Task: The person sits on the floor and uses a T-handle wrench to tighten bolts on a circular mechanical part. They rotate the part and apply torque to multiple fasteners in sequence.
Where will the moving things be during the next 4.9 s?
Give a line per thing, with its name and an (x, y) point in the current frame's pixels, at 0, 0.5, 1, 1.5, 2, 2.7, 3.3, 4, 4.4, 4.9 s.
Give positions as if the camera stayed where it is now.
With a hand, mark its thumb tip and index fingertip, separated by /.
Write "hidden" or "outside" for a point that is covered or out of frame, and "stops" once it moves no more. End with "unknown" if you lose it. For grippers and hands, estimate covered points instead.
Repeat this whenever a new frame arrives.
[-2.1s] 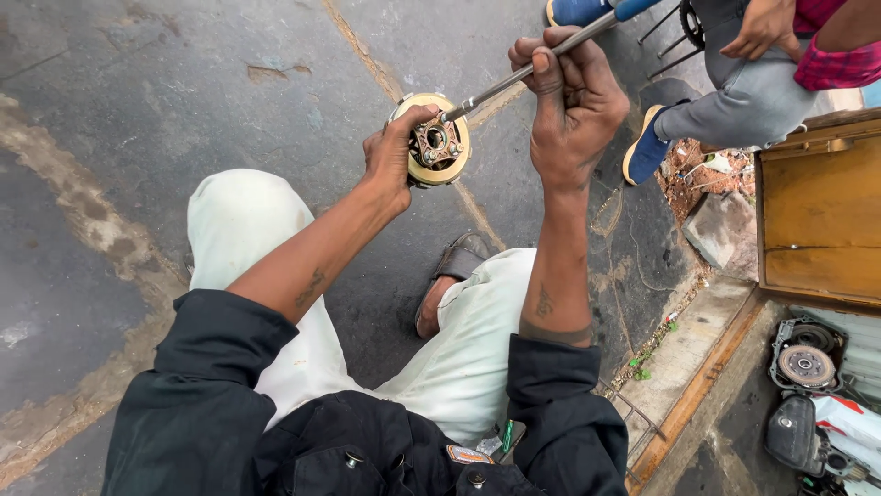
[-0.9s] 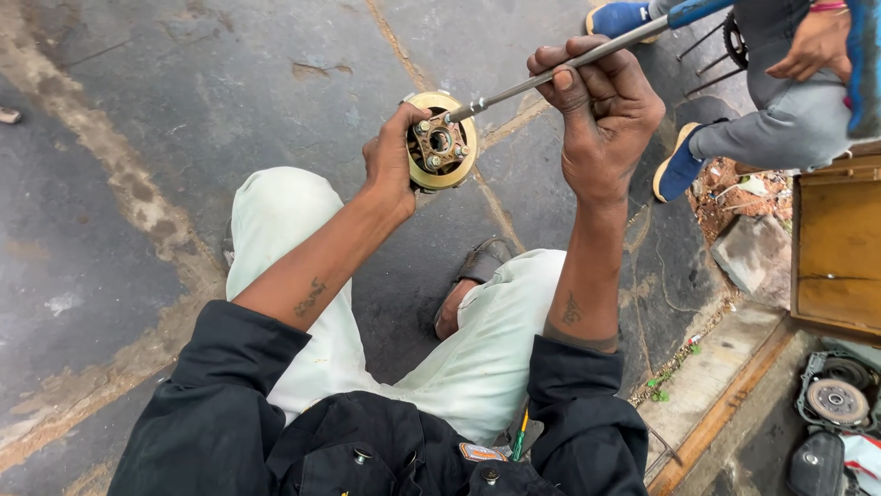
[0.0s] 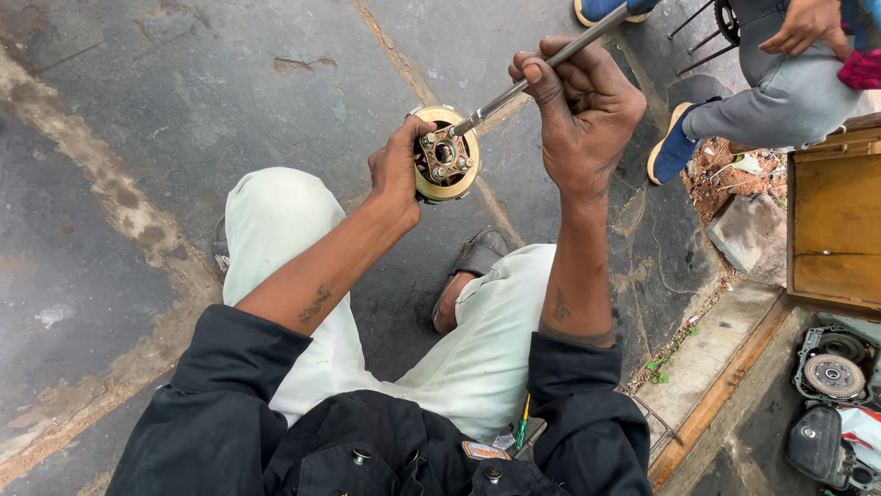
round clutch assembly: (443, 153) (444, 151) (446, 153) (446, 153) (446, 156) (451, 171) (440, 157) (437, 157) stops
blue T-handle wrench: (589, 36) (604, 38) (597, 46) (591, 46) (621, 41) (622, 55) (633, 38) (647, 30) (638, 23) (611, 20)
left hand: (428, 126)/(431, 137) (427, 125)/(432, 136) (427, 124)/(431, 135) (429, 125)/(434, 135) (430, 128)/(433, 139) (438, 142)/(440, 152) (425, 129)/(431, 136) stops
right hand: (533, 67)/(545, 40) (543, 69)/(549, 44) (537, 76)/(540, 54) (552, 70)/(554, 46) (594, 64)/(600, 13) (622, 63)/(611, 31) (666, 23)/outside (657, 17)/(653, 1) (650, 10)/outside outside

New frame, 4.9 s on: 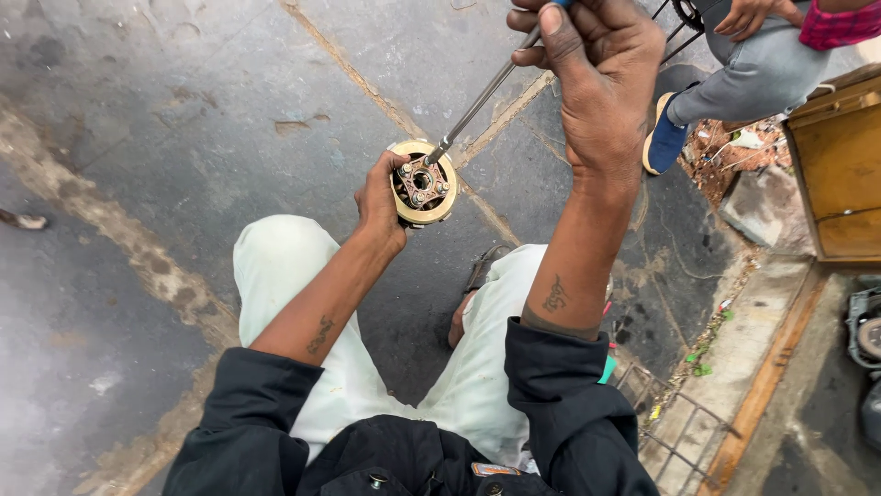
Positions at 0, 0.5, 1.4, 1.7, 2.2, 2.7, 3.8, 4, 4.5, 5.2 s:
blue T-handle wrench: (534, 37) (528, 37) (530, 40) (529, 41) (527, 47) (527, 53) (536, 49) (538, 46) (535, 54) (529, 65)
left hand: (402, 158)/(410, 164) (399, 158)/(405, 162) (409, 160)/(415, 166) (408, 160)/(414, 166) (407, 161)/(413, 167) (406, 160)/(411, 165) (425, 166)/(416, 172) (430, 177)/(418, 171) (423, 180)/(412, 176) (428, 184)/(419, 178)
right hand: (549, 15)/outside (539, 22)/outside (536, 20)/outside (541, 24)/outside (547, 26)/outside (550, 30)/(551, 6) (542, 31)/(550, 5) (547, 29)/(549, 0) (549, 39)/outside (539, 46)/(561, 6)

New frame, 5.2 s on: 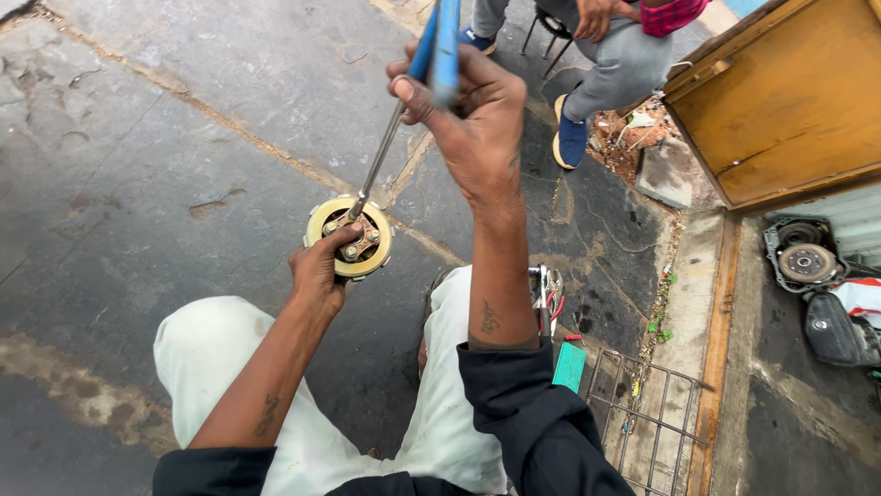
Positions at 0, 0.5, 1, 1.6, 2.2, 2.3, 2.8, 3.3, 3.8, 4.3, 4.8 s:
round clutch assembly: (350, 238) (353, 237) (350, 243) (337, 248) (343, 251) (343, 252) (340, 257) (340, 258) (343, 267) (323, 273) (318, 256)
blue T-handle wrench: (401, 106) (408, 96) (379, 107) (387, 122) (397, 132) (399, 133) (401, 143) (396, 143) (400, 150) (411, 163) (396, 157)
left hand: (355, 229)/(348, 225) (359, 230)/(349, 227) (353, 231)/(343, 230) (317, 231)/(325, 235) (326, 232)/(333, 237) (327, 233)/(332, 237) (325, 239)/(330, 242) (320, 243)/(329, 242) (313, 242)/(331, 252) (292, 241)/(315, 264) (284, 232)/(309, 250)
right hand: (402, 88)/(413, 50) (404, 80)/(404, 47) (388, 95)/(381, 73) (392, 119)/(383, 84) (403, 121)/(397, 100) (405, 126)/(400, 103) (409, 134)/(407, 108) (405, 136)/(402, 112) (409, 142)/(394, 104) (428, 156)/(410, 116) (415, 150)/(403, 126)

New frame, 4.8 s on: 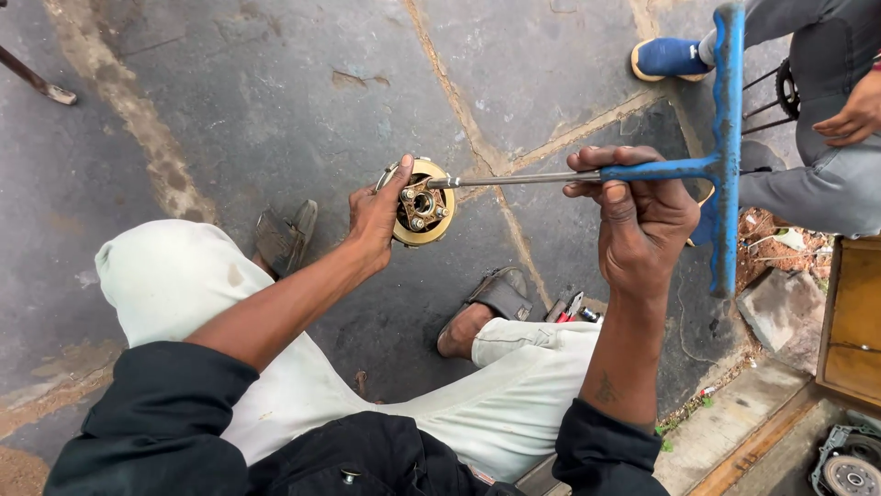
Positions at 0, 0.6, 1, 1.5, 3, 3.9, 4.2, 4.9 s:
round clutch assembly: (420, 203) (420, 202) (421, 205) (425, 216) stops
blue T-handle wrench: (585, 176) (585, 170) (594, 161) (593, 163) (582, 156) stops
left hand: (408, 164)/(413, 189) (401, 168)/(403, 201) (408, 173)/(419, 200) (411, 182)/(419, 212) (406, 182)/(418, 207) stops
right hand: (611, 183)/(616, 152) (612, 170)/(617, 142) (631, 160)/(636, 133) (631, 156)/(642, 125) (605, 157)/(623, 121) (598, 163)/(619, 124) (594, 161)/(615, 128) (602, 162)/(619, 127)

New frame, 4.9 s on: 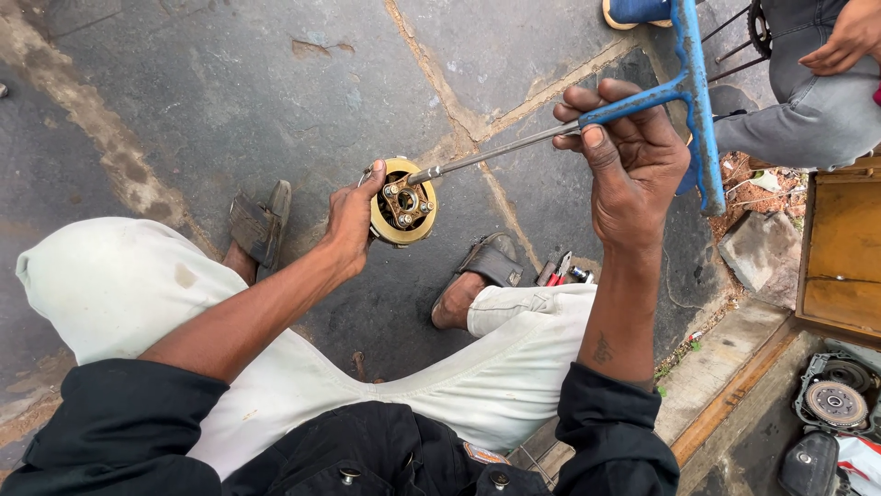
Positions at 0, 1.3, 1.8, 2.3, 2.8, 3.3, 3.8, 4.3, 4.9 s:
left hand: (379, 164)/(396, 189) (383, 166)/(397, 194) (384, 167)/(397, 195) (381, 168)/(399, 191) (382, 165)/(399, 194) (383, 165)/(400, 193) (385, 166)/(396, 197) (383, 164)/(397, 192) (403, 160)/(407, 178)
right hand: (588, 127)/(604, 87) (574, 128)/(599, 96) (582, 121)/(601, 88) (574, 120)/(598, 88) (576, 123)/(595, 91) (576, 117)/(593, 85) (574, 117)/(596, 88) (583, 115)/(598, 88) (590, 98)/(610, 66)

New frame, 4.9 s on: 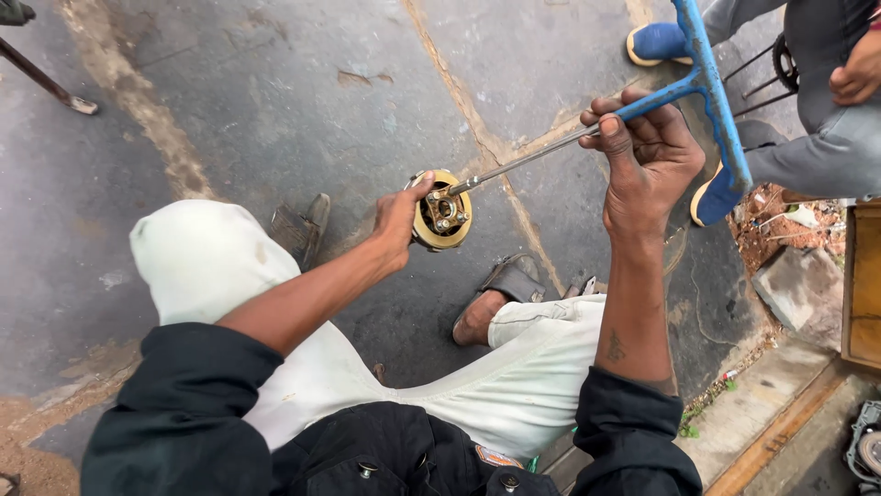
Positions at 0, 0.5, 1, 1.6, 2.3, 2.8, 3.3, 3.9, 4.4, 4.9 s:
round clutch assembly: (440, 209) (445, 202) (441, 192) (441, 184) stops
blue T-handle wrench: (589, 131) (593, 126) (590, 132) (597, 152) (574, 162) (568, 154) (549, 135) (556, 127) (550, 127) (559, 130)
left hand: (433, 177)/(435, 195) (425, 168)/(438, 180) (424, 156)/(438, 170) (428, 151)/(437, 170) (420, 150)/(431, 169) stops
right hand: (605, 118)/(622, 92) (620, 117)/(636, 84) (600, 125)/(609, 99) (626, 150)/(643, 123) (594, 158)/(604, 131) (584, 147)/(595, 119) (558, 133)/(567, 103) (562, 125)/(576, 97) (555, 121)/(564, 96) (567, 124)/(578, 94)

